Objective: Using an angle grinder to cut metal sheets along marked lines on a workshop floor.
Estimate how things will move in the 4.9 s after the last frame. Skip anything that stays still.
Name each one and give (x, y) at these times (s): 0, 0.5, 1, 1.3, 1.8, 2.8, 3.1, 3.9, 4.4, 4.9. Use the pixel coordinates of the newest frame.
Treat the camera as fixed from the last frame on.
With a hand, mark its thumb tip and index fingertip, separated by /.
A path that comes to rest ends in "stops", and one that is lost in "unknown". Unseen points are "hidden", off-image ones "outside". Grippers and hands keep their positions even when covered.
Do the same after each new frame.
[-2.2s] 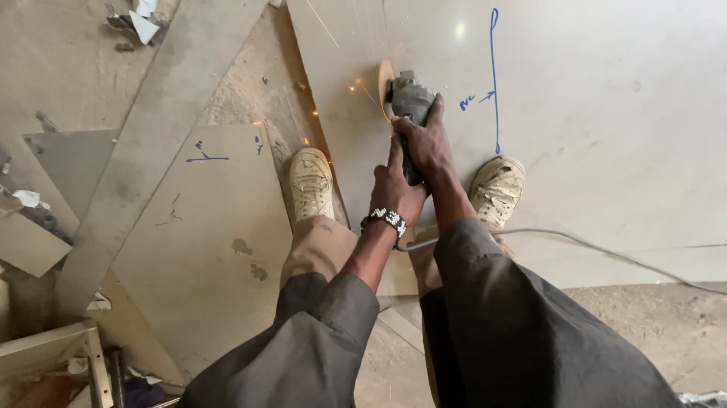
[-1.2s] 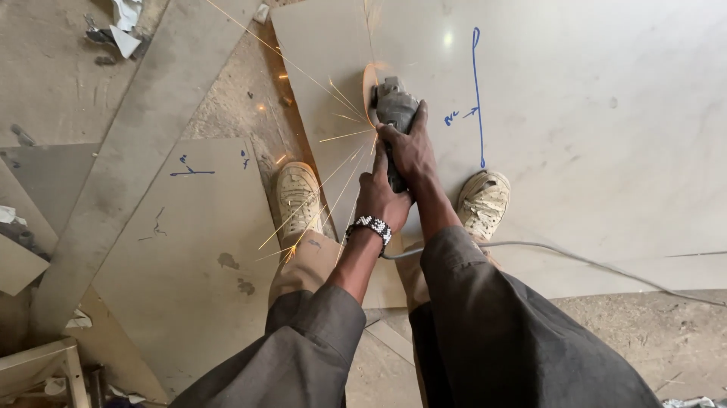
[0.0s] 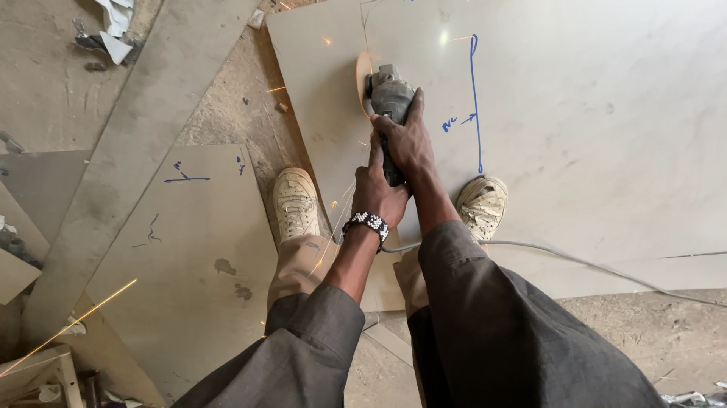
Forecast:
angle grinder: (391, 101) (385, 81) (385, 78) (386, 74) (382, 60) (380, 55) (380, 50) (380, 41) (356, 36) (430, 215)
left hand: (405, 182)/(373, 134) (400, 171)/(366, 116) (401, 166)/(368, 113) (401, 160)/(366, 107) (398, 152)/(364, 95) (394, 142)/(363, 86) (394, 138)/(361, 80) (395, 128)/(361, 71) (372, 151)/(335, 76) (365, 397)/(416, 289)
right hand: (369, 117)/(419, 87) (363, 98)/(414, 64) (363, 96)/(416, 63) (369, 93)/(416, 58) (365, 83)/(414, 44) (365, 73)/(414, 41) (364, 67)/(414, 34) (365, 58)/(413, 24) (327, 58)/(400, 18) (351, 186)/(424, 160)

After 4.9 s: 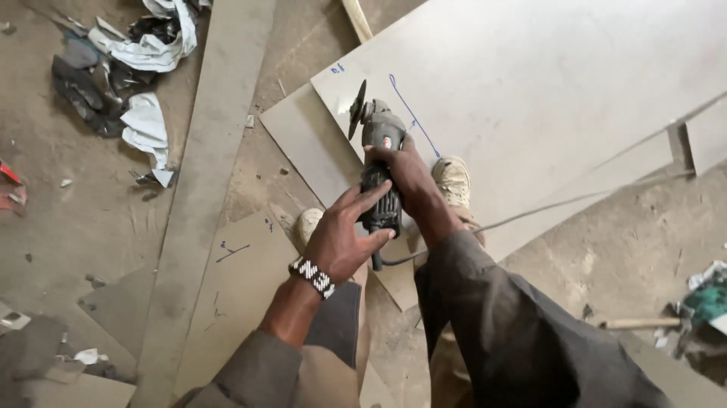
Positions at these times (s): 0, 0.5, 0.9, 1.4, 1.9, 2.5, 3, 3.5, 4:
angle grinder: (383, 147) (558, 192) outside hidden outside outside (676, 365) (575, 321) (548, 332)
long narrow metal strip: (591, 190) (591, 190) (591, 190) (591, 190) (591, 190) (591, 190) (591, 190) (460, 220) (454, 216)
left hand: (391, 232)/(391, 177) (514, 301)/(540, 251) outside unknown
right hand: (347, 148)/(375, 136) (527, 195)/(538, 176) outside outside outside outside (670, 370)/(660, 361) (563, 323)/(565, 319) (536, 337)/(541, 337)

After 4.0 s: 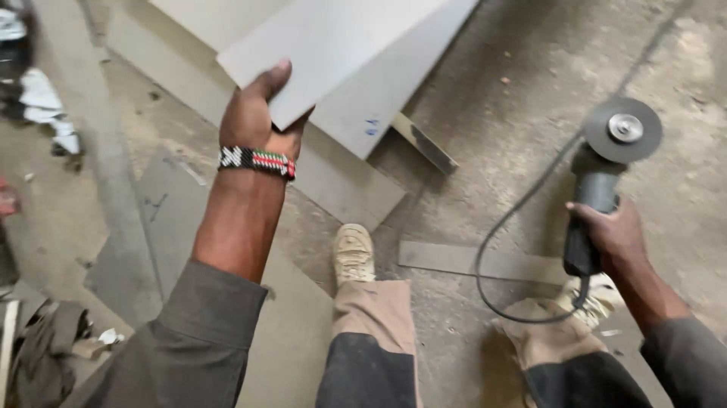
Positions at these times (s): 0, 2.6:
angle grinder: (598, 190) outside
long narrow metal strip: (335, 43) (298, 175)
shiny square metal bar: (424, 143) (349, 101)
left hand: (286, 66)/(278, 53) (472, 354)/(434, 359)
right hand: (569, 205)/(587, 206) outside

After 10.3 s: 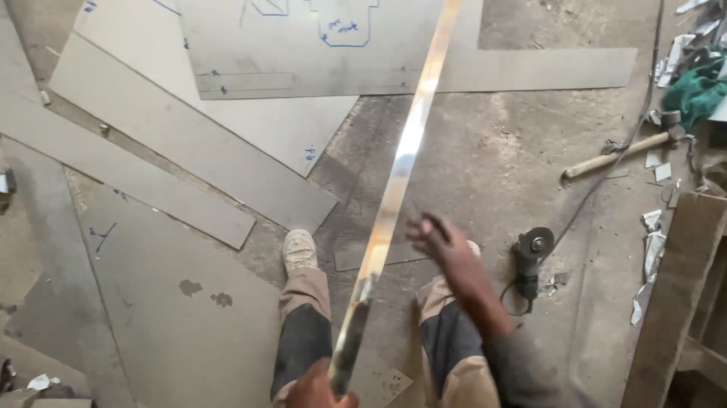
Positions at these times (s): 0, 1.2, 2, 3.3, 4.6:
angle grinder: (528, 266) (528, 266) (528, 266) (538, 264) (525, 185)
shiny square metal bar: (395, 193) (557, 137) (579, 181) (376, 204) (376, 204)
L-shaped metal sheet with blue sketches: (341, 34) (381, 66) (394, 25) (396, 88) (540, 51)
left hand: (352, 389)/(334, 382) (397, 89)/(388, 97) (428, 39)/(425, 45) (402, 152)/(389, 157) (525, 237)/(516, 237)
right hand: (426, 220)/(420, 212) (538, 201)/(541, 204) (495, 261)/(503, 260) (523, 273)/(552, 280) (511, 195)/(503, 200)

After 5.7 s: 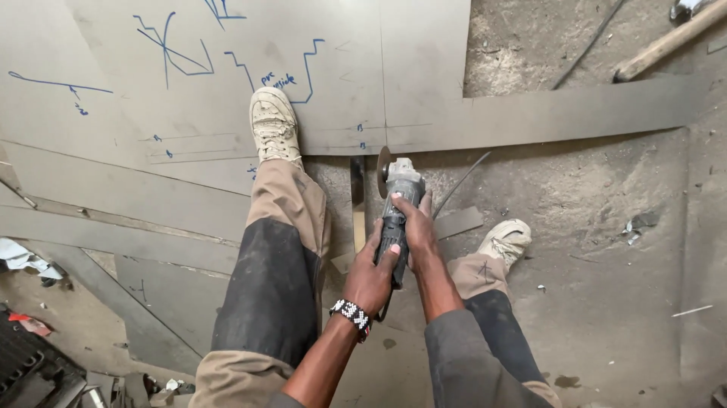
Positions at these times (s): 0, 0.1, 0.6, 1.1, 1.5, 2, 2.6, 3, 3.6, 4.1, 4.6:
angle grinder: (400, 204) (402, 203) (402, 200) (401, 192) (401, 190) (402, 193) (400, 182) (400, 177) (394, 178) (375, 173) (388, 168)
left hand: (393, 246)/(383, 219) (397, 246)/(384, 218) (393, 243)/(381, 216) (393, 239)/(379, 212) (395, 241)/(381, 213) (406, 260)/(383, 215) (407, 250)/(384, 204) (403, 252)/(381, 204) (408, 248)/(383, 202) (407, 245)/(382, 196) (385, 246)/(360, 189)
right hand: (384, 190)/(424, 184) (382, 190)/(421, 183) (387, 187)/(423, 180) (388, 176)/(425, 174) (387, 181)/(427, 178) (387, 189)/(426, 182) (389, 176)/(428, 171) (385, 176)/(424, 169) (365, 171)/(406, 166) (355, 179)/(380, 166) (404, 191)/(404, 181)

